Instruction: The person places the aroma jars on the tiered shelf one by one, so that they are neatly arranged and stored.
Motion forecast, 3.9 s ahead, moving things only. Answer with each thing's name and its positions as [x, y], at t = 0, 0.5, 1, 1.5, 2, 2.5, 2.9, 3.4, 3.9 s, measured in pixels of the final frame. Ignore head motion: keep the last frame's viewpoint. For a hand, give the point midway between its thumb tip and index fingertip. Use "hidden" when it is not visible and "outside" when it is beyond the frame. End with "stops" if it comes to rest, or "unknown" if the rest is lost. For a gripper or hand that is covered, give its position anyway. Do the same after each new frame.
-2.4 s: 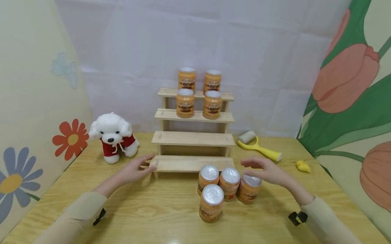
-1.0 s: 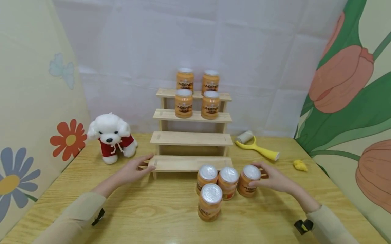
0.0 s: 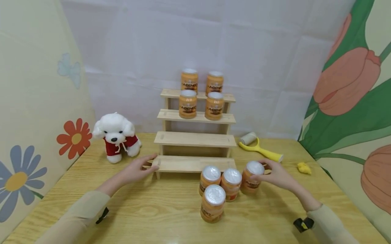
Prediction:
orange aroma jar with silver top: [252, 177] [254, 164] [244, 147] [225, 134] [205, 128] [197, 131] [194, 129] [191, 129] [188, 128]
right hand: [240, 168] [242, 155] [232, 139] [213, 125] [193, 120] [186, 122] [183, 122] [180, 121] [176, 122]

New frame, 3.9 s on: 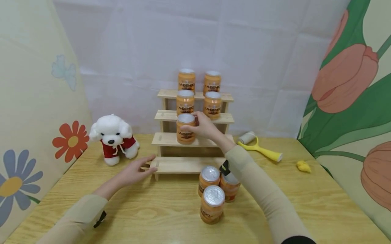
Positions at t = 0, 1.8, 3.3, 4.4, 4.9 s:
orange aroma jar with silver top: [230, 188] [230, 188] [236, 185] stops
right hand: [174, 122] [191, 140] [227, 173] [226, 174] [222, 175]

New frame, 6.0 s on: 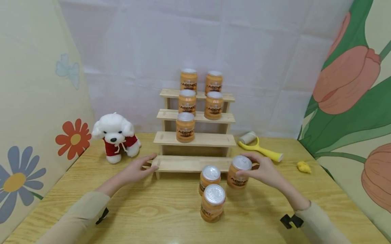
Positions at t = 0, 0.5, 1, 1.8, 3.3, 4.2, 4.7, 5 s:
orange aroma jar with silver top: [239, 172] [234, 148] [223, 136] [216, 130] stops
right hand: [225, 163] [222, 138] [212, 126] [203, 122] [203, 120] [212, 144] [200, 162] [195, 170]

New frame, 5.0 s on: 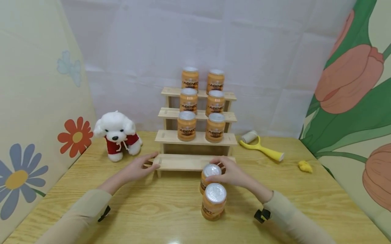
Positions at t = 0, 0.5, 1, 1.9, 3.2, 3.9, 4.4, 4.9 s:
orange aroma jar with silver top: [211, 178] [213, 177] [214, 177] [211, 176] [190, 156] [187, 153] stops
right hand: [196, 169] [200, 168] [199, 170] [196, 165] [176, 148] [174, 146] [174, 145] [183, 150]

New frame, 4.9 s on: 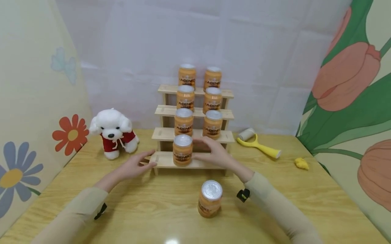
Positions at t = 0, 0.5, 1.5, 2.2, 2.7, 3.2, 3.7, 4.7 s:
orange aroma jar with silver top: [210, 199] [210, 199] [210, 196] [209, 195] [210, 196] [216, 182] [216, 164] hidden
right hand: [180, 147] [190, 168] [197, 183] [193, 186] [196, 186] [201, 171] [203, 154] unknown

